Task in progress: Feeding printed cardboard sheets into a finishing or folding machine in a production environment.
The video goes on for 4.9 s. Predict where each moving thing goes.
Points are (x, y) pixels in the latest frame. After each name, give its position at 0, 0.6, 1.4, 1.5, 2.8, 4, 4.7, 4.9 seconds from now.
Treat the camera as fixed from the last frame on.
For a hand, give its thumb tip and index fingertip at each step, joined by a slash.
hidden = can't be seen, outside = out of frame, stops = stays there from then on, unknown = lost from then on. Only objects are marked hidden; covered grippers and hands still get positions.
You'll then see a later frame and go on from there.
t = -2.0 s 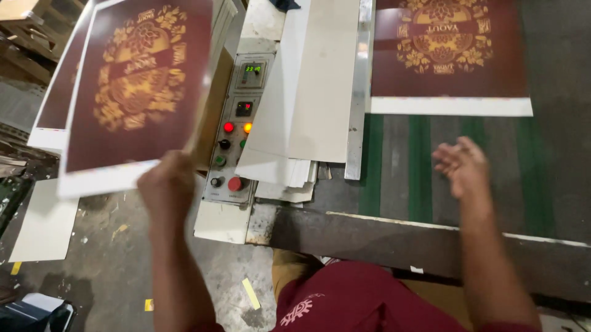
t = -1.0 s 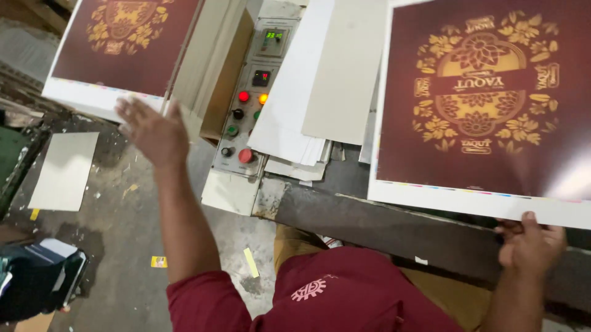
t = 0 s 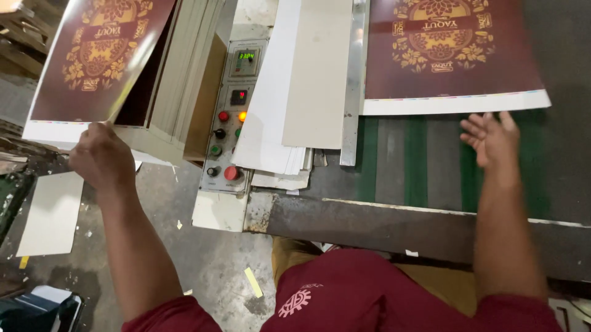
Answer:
maroon and gold printed sheet: (445, 37) (451, 18) hidden hidden hidden hidden hidden hidden
maroon and gold printed sheet: (106, 44) (264, 108) (432, 85) (435, 87) outside hidden hidden hidden
maroon and gold printed sheet: hidden (93, 47) (93, 47) (93, 47) (124, 49) (455, 78) outside outside
maroon and gold printed sheet: hidden hidden hidden hidden (45, 70) (101, 46) (97, 40) (147, 76)
left hand: (105, 129)/(110, 139) (378, 173)/(369, 176) (163, 129)/(125, 122) (156, 126)/(107, 121) (174, 121)/(177, 124) (139, 132)/(125, 132) (104, 124)/(111, 129) (230, 140)/(228, 144)
right hand: (486, 116)/(491, 110) (345, 213)/(344, 187) (495, 184)/(499, 178) (500, 185)/(504, 181) (424, 131)/(424, 121) (513, 174)/(525, 165) (473, 104)/(482, 98) (388, 154)/(389, 141)

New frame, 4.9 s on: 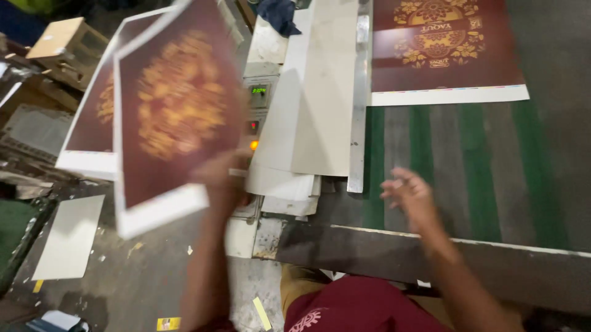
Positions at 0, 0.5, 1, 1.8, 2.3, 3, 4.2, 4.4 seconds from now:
maroon and gold printed sheet: (177, 106) (280, 139) (429, 129) (441, 72) (437, 9) (437, 9) hidden hidden
maroon and gold printed sheet: (94, 115) (94, 115) (94, 115) (94, 115) (104, 77) (353, 109) (438, 6) (438, 6)
maroon and gold printed sheet: hidden hidden hidden hidden (138, 77) (138, 77) (125, 72) (168, 81)
left hand: (244, 164)/(242, 167) (310, 181)/(305, 170) (165, 143)/(145, 139) (154, 169)/(141, 164) (117, 153)/(125, 167) (251, 157)/(250, 146) (128, 156)/(132, 172) (257, 147)/(256, 152)
right hand: (394, 183)/(394, 171) (385, 198)/(385, 193) (501, 211)/(513, 200) (498, 129)/(508, 122) (438, 148)/(446, 137) (429, 195)/(434, 187) (478, 157)/(489, 149) (411, 166)/(412, 155)

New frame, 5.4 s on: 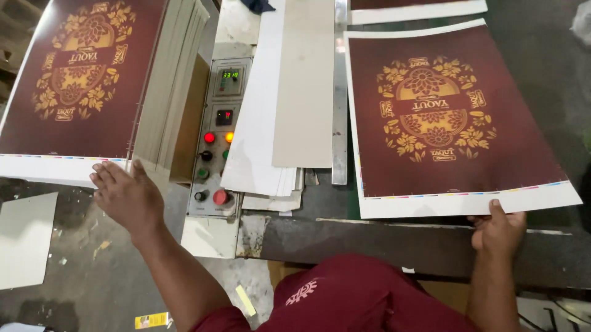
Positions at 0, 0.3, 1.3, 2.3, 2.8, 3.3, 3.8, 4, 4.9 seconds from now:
maroon and gold printed sheet: (434, 113) (432, 91) (425, 44) hidden hidden hidden hidden hidden hidden
maroon and gold printed sheet: (81, 66) (81, 66) (96, 106) (400, 103) (451, 83) (448, 14) (448, 14) (448, 14) hidden
maroon and gold printed sheet: hidden hidden hidden (132, 83) (129, 84) (149, 98) (299, 128) (378, 106) (443, 85)
maroon and gold printed sheet: hidden hidden hidden hidden hidden (100, 84) (100, 84) (100, 84) (124, 83)
left hand: (135, 162)/(102, 163) (129, 169)/(113, 168) (136, 154)/(119, 167) (241, 157)/(228, 143) (168, 168)/(169, 171) (210, 176)/(215, 179) (353, 204)/(349, 182) (219, 158)/(214, 148) (149, 165)/(146, 168)
right hand: (490, 198)/(502, 189) (481, 172)/(495, 163) (417, 180)/(423, 165) (449, 192)/(454, 178) (488, 165)/(492, 155) (440, 135)/(439, 130) (412, 184)/(407, 174) (474, 189)/(478, 180) (519, 158)/(528, 149)

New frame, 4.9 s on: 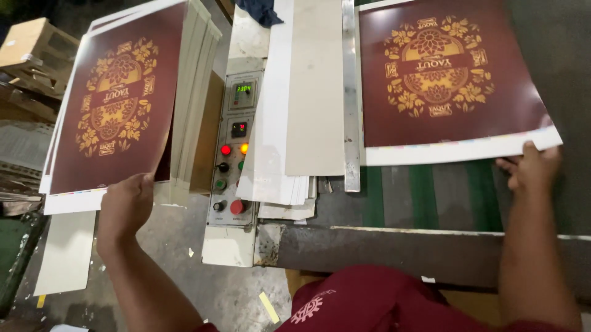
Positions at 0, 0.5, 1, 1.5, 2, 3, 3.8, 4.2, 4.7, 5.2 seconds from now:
maroon and gold printed sheet: (437, 72) (426, 22) (426, 22) hidden hidden hidden hidden hidden hidden hidden
maroon and gold printed sheet: (118, 100) (142, 121) (308, 114) (459, 117) (434, 74) (418, 28) hidden hidden hidden hidden
maroon and gold printed sheet: hidden (72, 164) (72, 164) (108, 93) (112, 96) (92, 127) (398, 106) (451, 78) (434, 22) outside
maroon and gold printed sheet: hidden hidden hidden hidden hidden (145, 110) (145, 110) (135, 97) (136, 101) (125, 107)
left hand: (149, 175)/(148, 177) (190, 166)/(195, 171) (337, 187)/(330, 170) (173, 173)/(162, 168) (174, 168)/(154, 161) (136, 147)/(136, 156) (235, 170)/(203, 147) (173, 165)/(174, 158) (183, 194)/(181, 177) (160, 166)/(150, 173)
right hand: (529, 141)/(540, 131) (410, 159)/(409, 149) (392, 191)/(391, 186) (522, 207)/(535, 196) (481, 136)/(484, 129) (377, 196)/(373, 181) (491, 192)/(503, 178) (516, 153)/(531, 144) (484, 94)/(488, 87) (413, 143)/(411, 131)

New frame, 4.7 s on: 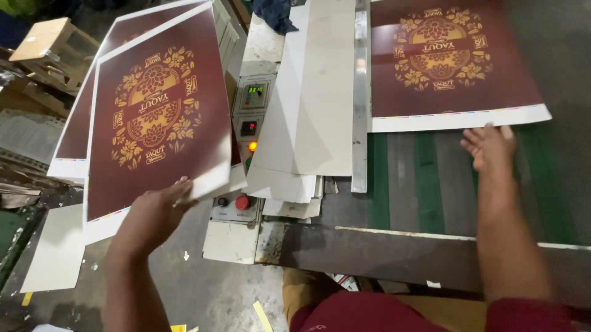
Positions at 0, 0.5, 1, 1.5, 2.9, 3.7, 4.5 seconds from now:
maroon and gold printed sheet: (441, 55) (429, 34) (429, 34) hidden hidden hidden hidden
maroon and gold printed sheet: (155, 111) (145, 115) (245, 108) (453, 101) (428, 20) hidden hidden
maroon and gold printed sheet: hidden hidden (131, 140) (169, 113) (282, 126) (449, 109) (426, 52)
maroon and gold printed sheet: hidden hidden hidden hidden (142, 137) (157, 122) (247, 126)
left hand: (188, 201)/(188, 184) (169, 172)/(159, 178) (333, 193)/(319, 178) (229, 192)/(205, 165) (354, 215)/(347, 193) (221, 189)/(217, 184) (351, 211)/(349, 196)
right hand: (488, 125)/(493, 119) (416, 169)/(416, 157) (350, 183)/(337, 169) (515, 196)/(524, 185) (381, 191)/(376, 180) (516, 197)/(526, 184) (374, 208)/(365, 191)

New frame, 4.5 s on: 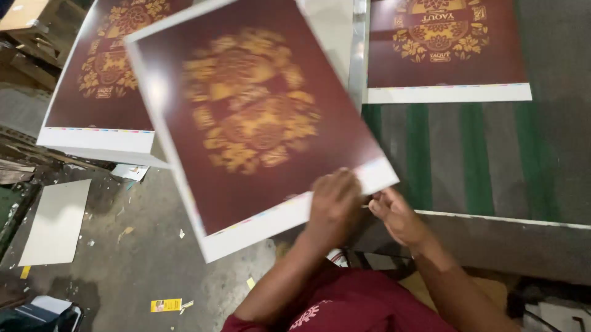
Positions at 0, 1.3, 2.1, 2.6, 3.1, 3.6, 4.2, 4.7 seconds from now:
maroon and gold printed sheet: (253, 106) (452, 103) (440, 27) (440, 27) hidden hidden hidden hidden
maroon and gold printed sheet: (103, 57) (142, 68) (301, 126) (404, 126) (479, 134) (460, 91) (469, 66) (469, 66)
maroon and gold printed sheet: hidden hidden (113, 61) (113, 61) (127, 55) (165, 68) (257, 119) (259, 130)
left hand: (354, 197)/(352, 183) (142, 122)/(141, 139) (402, 200)/(389, 197) (175, 118)/(157, 116) (142, 119)/(133, 125) (172, 108)/(167, 129) (369, 188)/(350, 184) (358, 190)/(353, 173)
right hand: (377, 196)/(368, 179) (528, 192)/(537, 180) (372, 219)/(371, 211) (495, 215)/(503, 205) (571, 251)/(573, 241) (508, 164)/(510, 158) (353, 206)/(348, 161) (348, 196)/(346, 166)

